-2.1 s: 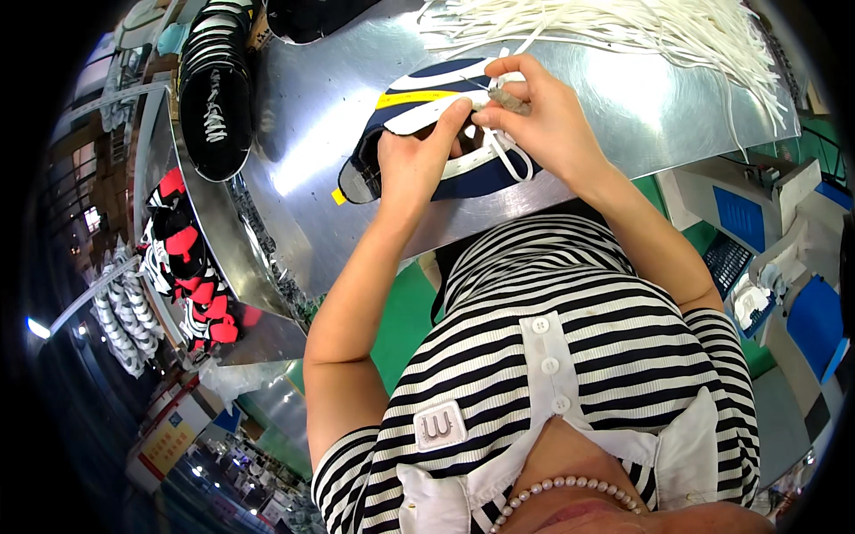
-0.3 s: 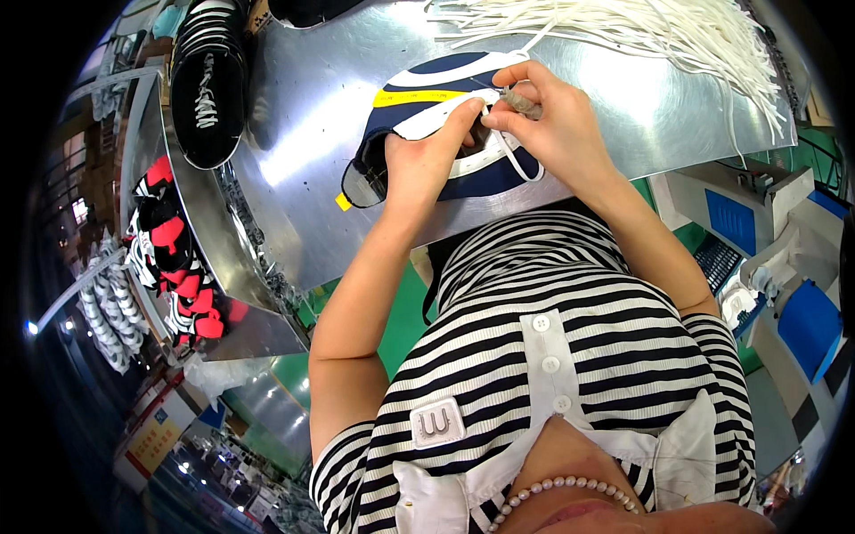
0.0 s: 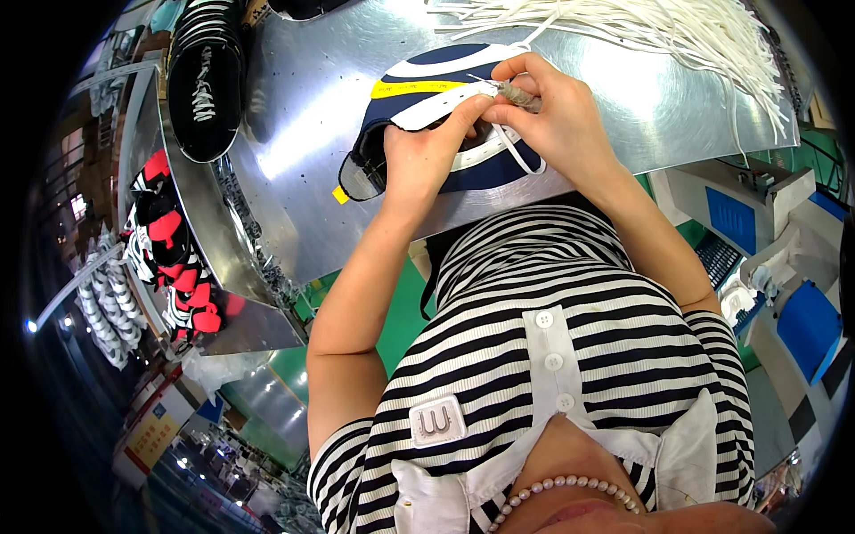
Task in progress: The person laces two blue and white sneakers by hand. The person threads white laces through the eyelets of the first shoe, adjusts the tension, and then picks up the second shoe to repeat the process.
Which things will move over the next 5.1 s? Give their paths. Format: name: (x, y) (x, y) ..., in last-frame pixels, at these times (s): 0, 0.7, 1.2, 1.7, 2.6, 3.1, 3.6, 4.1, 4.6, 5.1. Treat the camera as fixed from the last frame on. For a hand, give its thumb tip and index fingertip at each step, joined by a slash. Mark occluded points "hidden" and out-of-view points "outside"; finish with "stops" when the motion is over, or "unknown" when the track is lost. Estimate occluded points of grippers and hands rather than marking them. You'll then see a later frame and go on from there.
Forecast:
navy and white sneaker upper: (448, 121) (451, 120) (451, 118) (450, 137) (456, 125) (458, 129) (455, 143) (455, 149) (434, 163) (438, 158)
white shoelace: (508, 138) (508, 136) (510, 126) (298, 140) (492, 117) (495, 117) (494, 148) (500, 126) (477, 150) (468, 153)
lacing awl: (516, 93) (535, 98) (503, 60) (507, 94) (513, 154) (521, 159) (604, 147) (576, 29) (472, 104) hidden
left hand: (482, 103)/(472, 98) (480, 108)/(472, 103) (472, 114)/(476, 122) (166, 279)/(168, 249) (474, 151)/(452, 134) (480, 156)/(463, 143) (476, 177)/(470, 170) (478, 190)/(468, 174) (460, 143)/(426, 124) (459, 158)/(432, 125)
right hand: (486, 111)/(499, 79) (513, 106)/(516, 102) (500, 71)/(497, 59) (494, 56)/(497, 49) (512, 160)/(517, 149) (521, 161)/(528, 157) (554, 155)/(558, 136) (483, 111)/(471, 92) (454, 121)/(453, 111) (473, 144)/(479, 126)

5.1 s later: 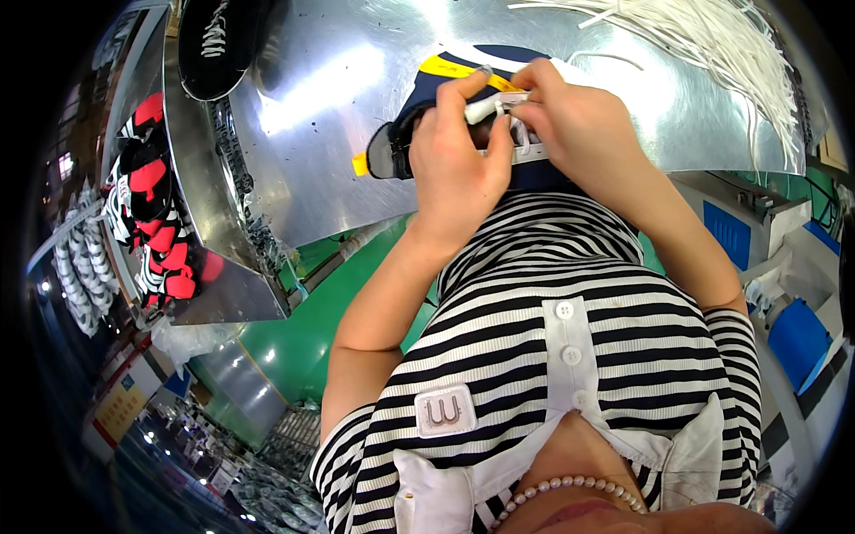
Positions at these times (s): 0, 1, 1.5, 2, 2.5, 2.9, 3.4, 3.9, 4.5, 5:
navy and white sneaker upper: (481, 120) (468, 76) (493, 49) (487, 76) (493, 78) (486, 91) (482, 105) (503, 104) (481, 111) (480, 109)
white shoelace: (514, 120) (529, 109) (547, 81) (538, 70) (534, 73) (520, 75) (497, 108) (513, 108) (532, 109) (526, 115)
lacing awl: hidden hidden (583, 158) (574, 50) (570, 117) hidden hidden hidden (551, 61) hidden
left hand: (502, 124)/(480, 85) (497, 98)/(483, 82) (520, 89)/(513, 66) (528, 106)/(510, 84) (531, 101)/(502, 89) (532, 123)/(516, 107) (509, 136)/(506, 132) (527, 150)/(520, 122) (511, 94)/(470, 65) (507, 101)/(480, 62)
right hand: (520, 112)/(530, 95) (590, 227)/(586, 216) (547, 169)/(542, 161) (544, 51)/(540, 40) (562, 118)/(569, 114) (532, 104)/(542, 101) (533, 118)/(531, 100) unknown

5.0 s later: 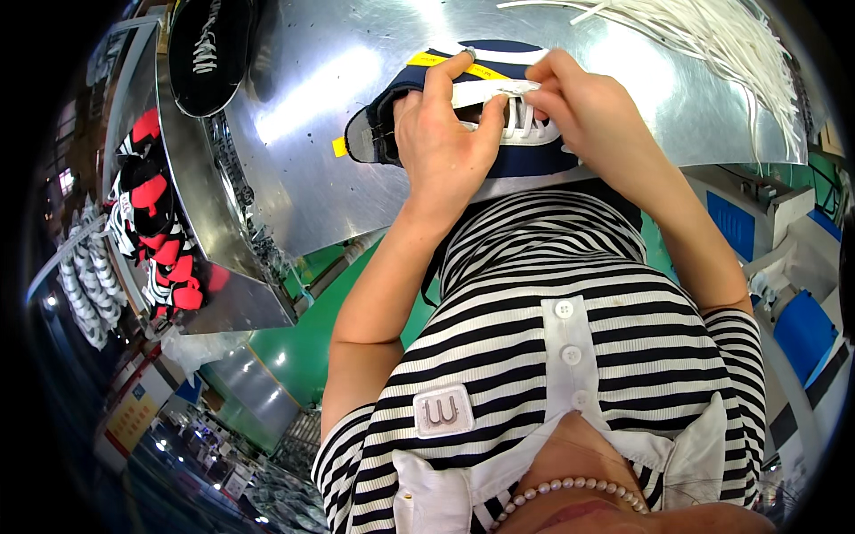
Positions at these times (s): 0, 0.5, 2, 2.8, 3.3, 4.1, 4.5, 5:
navy and white sneaker upper: (474, 111) (474, 113) (478, 108) (479, 96) (468, 97) (468, 92) (472, 93) (489, 133)
white shoelace: (521, 115) (516, 115) (514, 105) (506, 98) (497, 90) (491, 74) (493, 76) (525, 130)
lacing awl: hidden hidden (535, 66) (575, 157) (545, 106) (533, 126) (546, 94) (559, 58)
left hand: (502, 101)/(472, 63) (482, 104)/(451, 65) (492, 98)/(443, 46) (479, 92)/(442, 52) (479, 133)/(462, 114) (485, 120)/(468, 102) (499, 141)/(495, 113) (490, 183)/(473, 152)
right hand: (530, 96)/(538, 87) (545, 95)/(545, 82) (524, 70)/(524, 54) (542, 153)/(531, 129) (501, 112)/(501, 112) (527, 126)/(536, 130) (503, 115)/(511, 116) (539, 65)/(543, 50)

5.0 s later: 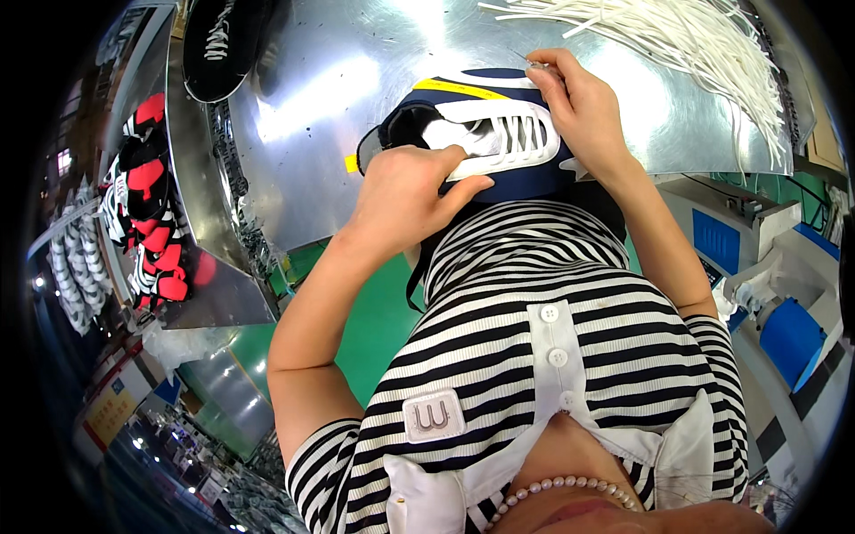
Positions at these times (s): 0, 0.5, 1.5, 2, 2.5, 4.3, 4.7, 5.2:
navy and white sneaker upper: (478, 138) (441, 134) (214, 71) stops
navy and white sneaker upper: hidden hidden outside (344, 13) (296, 31) (452, 84) (449, 99) (457, 101)
white shoelace: (513, 136) (471, 113) (210, 65) stops
lacing awl: (548, 71) (518, 69) hidden outside hidden (552, 60) (539, 77) (541, 79)
left hand: (477, 186)/(463, 156) (382, 172)/(404, 140) outside outside (254, 24)/outside (470, 62)/(502, 75) (485, 82)/(497, 80) (484, 82)/(496, 82)
right hand: (529, 77)/(534, 63) (495, 72)/(496, 72) unknown

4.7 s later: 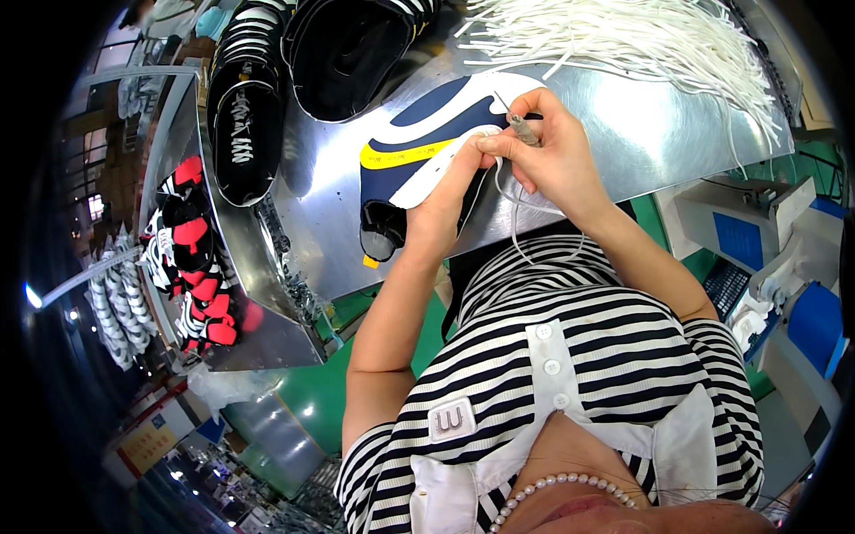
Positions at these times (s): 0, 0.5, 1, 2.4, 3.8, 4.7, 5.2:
navy and white sneaker upper: (448, 160) (455, 160) (455, 154) (422, 122) (446, 165) (457, 173) (454, 161)
white shoelace: (518, 207) (516, 206) (517, 203) (528, 185) (508, 168) (484, 130) (507, 208)
lacing awl: (521, 127) (523, 128) (518, 152) (529, 119) (509, 117) (550, 119) (572, 121)
left hand: (476, 140)/(487, 135) (475, 139)/(487, 136) (467, 135)/(487, 132) (462, 155)/(458, 138) (489, 159)/(473, 157) (482, 173)/(489, 149) (481, 172)/(487, 185)
right hand: (486, 140)/(509, 123) (490, 142)/(506, 125) (519, 153)/(519, 153) (501, 131)/(506, 133) (486, 124)/(489, 108) (500, 166)/(507, 148) (530, 147)/(546, 100)

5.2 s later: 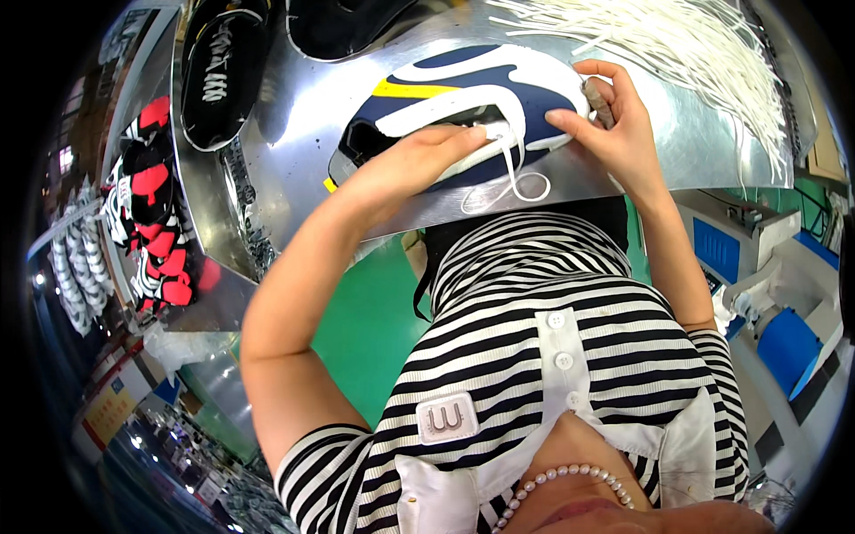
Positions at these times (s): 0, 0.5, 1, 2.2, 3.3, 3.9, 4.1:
navy and white sneaker upper: (461, 120) (468, 122) (494, 118) (458, 131) (469, 127) (467, 145) (463, 136)
white shoelace: (512, 180) (516, 163) (357, 119) (506, 142) (524, 149) (335, 137) (512, 145)
lacing awl: (598, 103) (598, 107) (640, 101) (523, 101) (544, 83) hidden hidden
left hand: (491, 137)/(490, 152) (480, 119)/(478, 118) (186, 202)/(180, 207) (485, 109)/(475, 120) (482, 127)/(486, 130) (109, 256)/(115, 261) (489, 188)/(474, 174)
right hand: (550, 121)/(573, 75) (553, 116)/(567, 86) (601, 96)/(610, 78) (499, 112)/(509, 84) (536, 90)/(534, 84) (511, 74)/(512, 63) (510, 70)/(508, 59)

